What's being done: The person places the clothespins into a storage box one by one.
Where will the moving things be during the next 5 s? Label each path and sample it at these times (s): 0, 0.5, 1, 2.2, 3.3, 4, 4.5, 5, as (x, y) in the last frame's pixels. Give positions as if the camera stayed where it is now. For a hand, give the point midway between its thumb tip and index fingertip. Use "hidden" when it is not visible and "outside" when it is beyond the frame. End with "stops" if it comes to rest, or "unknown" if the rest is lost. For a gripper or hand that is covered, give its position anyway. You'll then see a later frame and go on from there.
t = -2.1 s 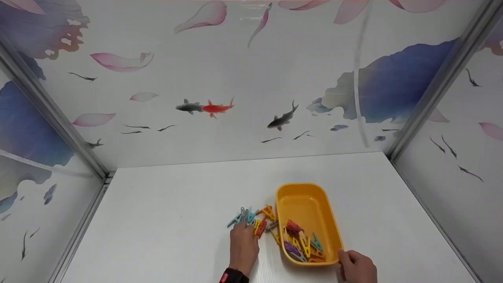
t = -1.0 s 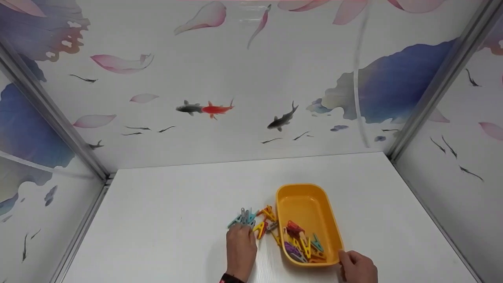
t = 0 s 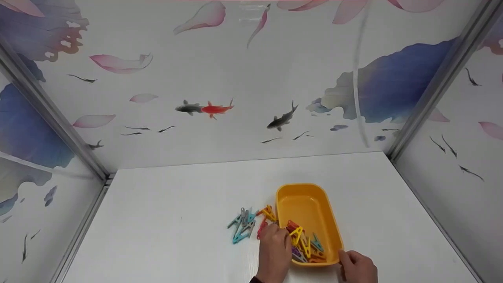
red clothespin: (262, 228) (262, 228) (262, 228) (262, 226) (273, 222) (285, 233) (287, 238) (287, 238)

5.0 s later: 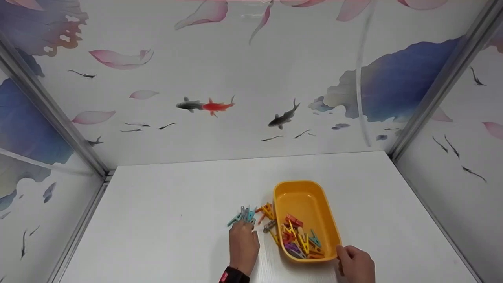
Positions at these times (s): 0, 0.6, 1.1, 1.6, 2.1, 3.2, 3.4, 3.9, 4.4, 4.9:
gray clothespin: hidden (250, 224) (253, 223) (256, 223) (271, 222) (299, 247) stops
left hand: (259, 230) (252, 232) (253, 230) (255, 229) (274, 229) (290, 235) (281, 232) (258, 234) (252, 234) (250, 231)

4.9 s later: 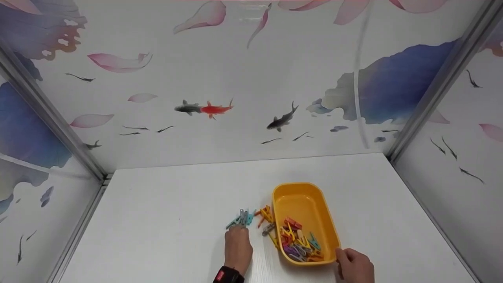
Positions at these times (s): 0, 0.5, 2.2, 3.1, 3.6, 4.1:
turquoise clothespin: hidden (249, 219) (295, 240) stops
left hand: (249, 234) (262, 234) (275, 231) (241, 235) (236, 236) (236, 236)

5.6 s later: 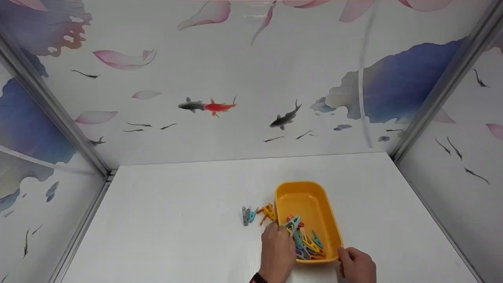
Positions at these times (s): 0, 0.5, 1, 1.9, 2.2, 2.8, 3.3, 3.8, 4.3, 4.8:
teal clothespin: (293, 224) (321, 240) stops
gray clothespin: (245, 215) (245, 215) (245, 215) (245, 215) (246, 217) (247, 218) (250, 221) (263, 219) (289, 232) (303, 237)
left hand: (292, 236) (298, 235) (273, 226) (246, 208) (247, 207) (249, 209) (253, 211) (267, 211) (294, 223) (306, 230)

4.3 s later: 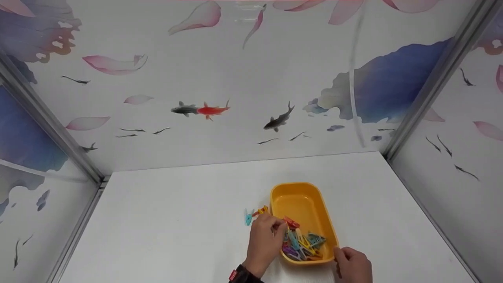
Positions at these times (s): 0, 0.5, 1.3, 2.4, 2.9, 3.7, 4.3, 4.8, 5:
gray clothespin: (284, 234) (299, 238) (304, 238) (304, 238) (304, 238) (304, 238) (304, 238) hidden hidden
gray clothespin: (267, 229) (267, 229) (267, 229) (268, 228) (268, 227) (273, 223) (288, 233) (293, 230) (293, 230)
left hand: (290, 224) (302, 232) (266, 226) (265, 230) (265, 231) (277, 227) (291, 238) (296, 238) (288, 236)

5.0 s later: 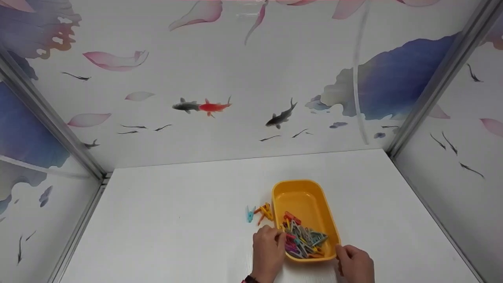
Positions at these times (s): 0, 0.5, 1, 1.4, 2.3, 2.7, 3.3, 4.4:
yellow clothespin: (274, 237) (274, 237) (274, 237) (274, 238) (269, 237) (267, 236) (269, 221) (290, 232)
left hand: (289, 234) (274, 227) (274, 229) (274, 229) (266, 236) (265, 236) (269, 227) (285, 226)

